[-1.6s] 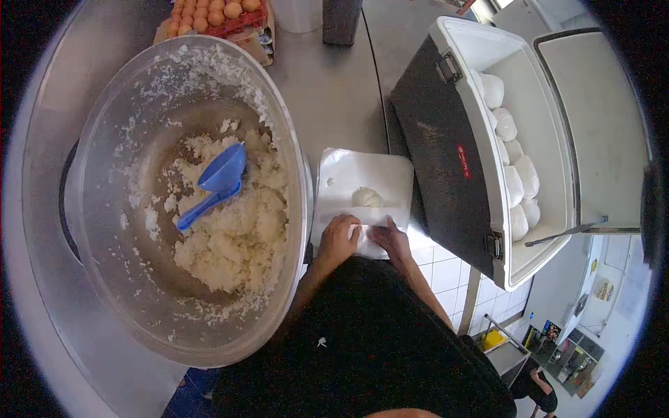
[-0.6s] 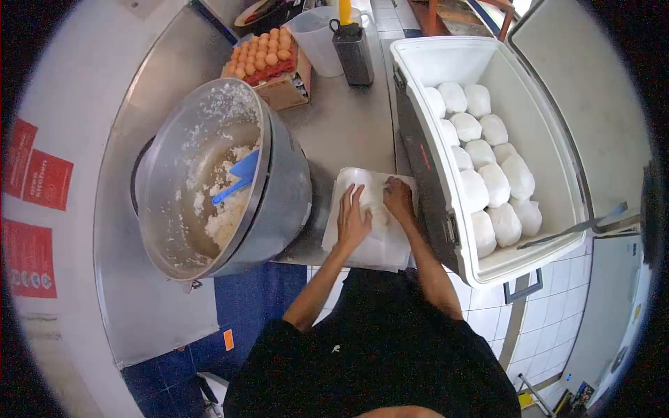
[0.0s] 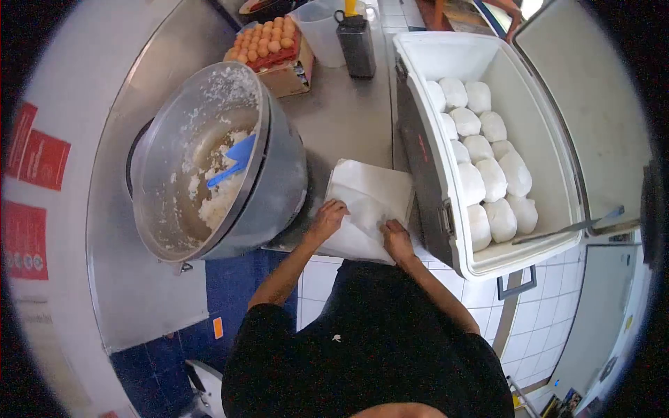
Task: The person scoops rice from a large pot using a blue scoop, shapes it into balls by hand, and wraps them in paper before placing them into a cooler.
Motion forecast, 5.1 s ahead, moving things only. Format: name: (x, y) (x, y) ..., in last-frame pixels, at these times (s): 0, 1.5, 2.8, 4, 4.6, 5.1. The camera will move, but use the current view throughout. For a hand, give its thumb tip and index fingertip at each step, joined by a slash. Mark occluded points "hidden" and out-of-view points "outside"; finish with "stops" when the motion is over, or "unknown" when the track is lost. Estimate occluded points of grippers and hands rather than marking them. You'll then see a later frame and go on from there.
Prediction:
blue plastic scoop: (236, 158) (236, 158) (236, 158) (241, 139) (270, 205) (257, 213)
rice ball in white wrapping paper: (366, 214) (360, 212) (467, 109) hidden hidden hidden
left hand: (342, 216)/(346, 214) (349, 226)/(346, 207) (362, 307)/(359, 255) (232, 136)/(232, 118) (246, 185)/(252, 180) (230, 185)/(241, 188)
right hand: (388, 238)/(381, 226) (365, 225)/(374, 216) (469, 110)/(473, 106) (481, 209)/(482, 197) (500, 227)/(501, 235) (488, 219)/(489, 225)

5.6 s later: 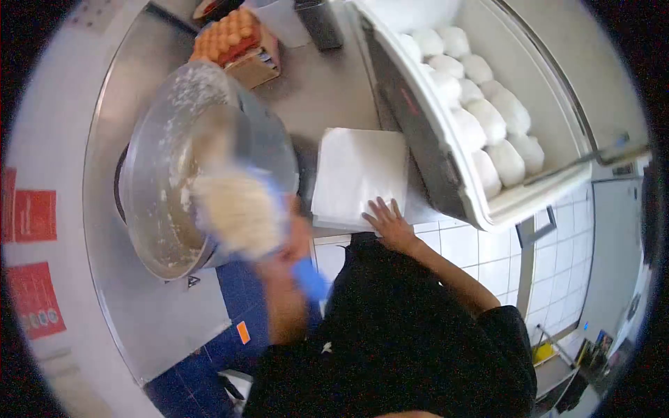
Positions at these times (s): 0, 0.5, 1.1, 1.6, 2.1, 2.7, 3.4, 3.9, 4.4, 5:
blue plastic scoop: (256, 225) (362, 196) (358, 192) (193, 168) (213, 201) stops
left hand: (243, 216)/(277, 213) (378, 198)/(361, 184) (366, 197)/(353, 182) (160, 196)/(135, 180) (344, 206)/(342, 197) (360, 230)/(359, 227) (352, 186)/(343, 172) (376, 183)/(351, 155) (344, 164)/(353, 140) (347, 202)/(349, 194)
right hand: (378, 228)/(371, 212) (388, 238)/(380, 225) (387, 238)/(379, 227) (382, 234)/(375, 222) (387, 203)/(383, 192) (371, 221)/(376, 218) (381, 179)/(394, 175) (383, 164)/(391, 157) (381, 169)/(379, 162) (384, 206)/(380, 192)

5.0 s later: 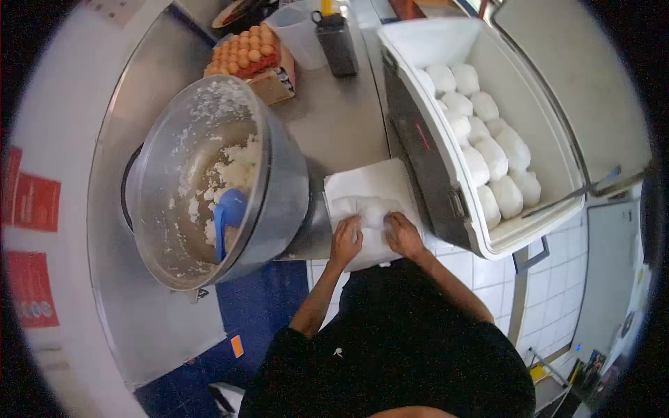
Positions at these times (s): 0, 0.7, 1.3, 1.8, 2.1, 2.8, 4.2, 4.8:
blue plastic scoop: (229, 214) (229, 214) (229, 214) (229, 214) (229, 214) (229, 214) (232, 205) (181, 216)
rice ball in white wrapping paper: (372, 213) (379, 204) (374, 206) (455, 258) (513, 121) (467, 111) hidden hidden
left hand: (355, 226)/(358, 218) (358, 208)/(361, 198) (368, 213)/(363, 203) (434, 297)/(433, 252) (478, 317)/(465, 260) (212, 214)/(214, 203) (238, 195)/(249, 200) (186, 216)/(199, 216)
right hand: (390, 232)/(387, 219) (395, 208)/(398, 201) (377, 209)/(387, 204) (459, 280)/(470, 235) (514, 137)/(518, 110) (448, 131)/(444, 115) (371, 253)/(362, 246) (388, 257)/(382, 244)

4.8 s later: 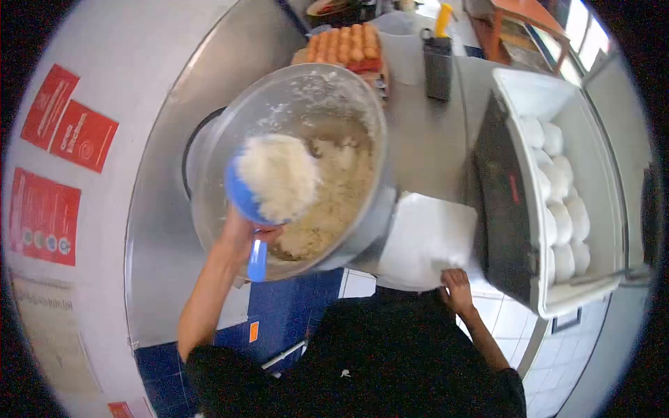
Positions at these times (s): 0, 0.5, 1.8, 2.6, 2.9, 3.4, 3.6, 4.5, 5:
blue plastic scoop: (263, 199) (416, 249) (305, 179) (295, 163) stops
rice ball in white wrapping paper: (429, 240) (429, 240) (429, 240) (439, 243) (444, 249) (440, 245) (442, 241) (438, 248) (444, 245)
left hand: (276, 202)/(289, 206) (436, 261)/(428, 254) (402, 263)/(364, 234) (420, 239)/(418, 232) (427, 241)/(427, 236) (432, 239)/(432, 227) (456, 247)/(450, 221) (428, 246)/(432, 242) (420, 249)/(426, 237)
right hand: (444, 289)/(443, 276) (445, 298)/(444, 284) (445, 294)/(442, 278) (453, 249)/(460, 252) (452, 263)/(451, 271) (458, 238)/(466, 236) (457, 244)/(466, 232) (461, 268)/(457, 262) (454, 261)/(458, 255)

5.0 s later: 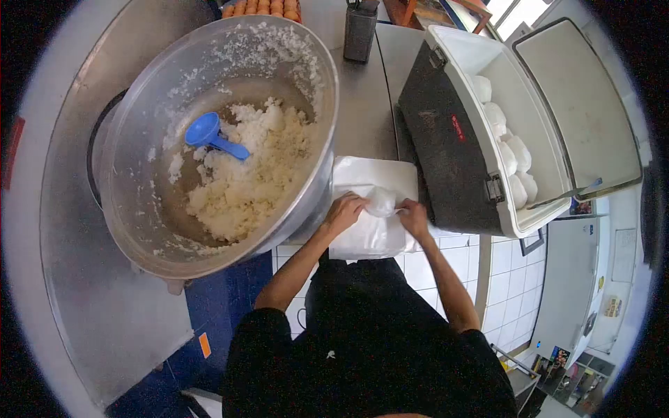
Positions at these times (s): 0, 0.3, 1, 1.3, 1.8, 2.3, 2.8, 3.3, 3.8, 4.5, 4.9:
rice ball in white wrapping paper: (380, 202) (379, 198) (382, 194) (441, 246) (490, 390) (541, 358) (494, 100) hidden hidden hidden hidden
left hand: (359, 207)/(365, 194) (367, 193)/(370, 177) (378, 206)/(364, 189) (437, 247)/(429, 236) (555, 375)/(553, 374) outside (316, 348)/(322, 361) (200, 153)/(195, 153) (231, 145)/(238, 131) (238, 153)/(248, 146) (163, 113)/(178, 82)
right hand: (398, 214)/(400, 207) (396, 197)/(404, 185) (383, 191)/(393, 188) (433, 241)/(440, 231) (497, 384)/(494, 382) (546, 354)/(543, 345) (496, 97)/(502, 88) (504, 88)/(501, 77) (359, 212)/(359, 214) (353, 213)/(357, 210) (360, 218)/(365, 219)

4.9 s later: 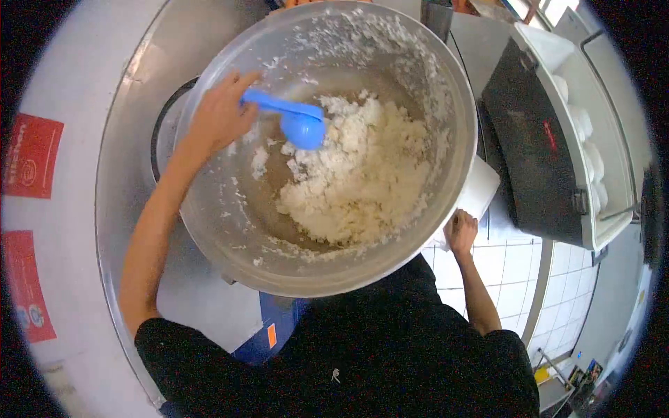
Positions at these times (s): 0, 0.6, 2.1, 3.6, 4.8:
blue plastic scoop: (296, 119) (328, 121) (460, 212) (392, 151) (287, 182)
left hand: (253, 105)/(270, 70) (325, 100)/(330, 97) (466, 204)/(482, 210) (550, 226)/(544, 184) (456, 187)/(452, 186)
right hand: (451, 218)/(456, 219) (458, 219)/(464, 212) (474, 238)/(474, 223) (487, 241)/(486, 227) (484, 183)/(487, 176)

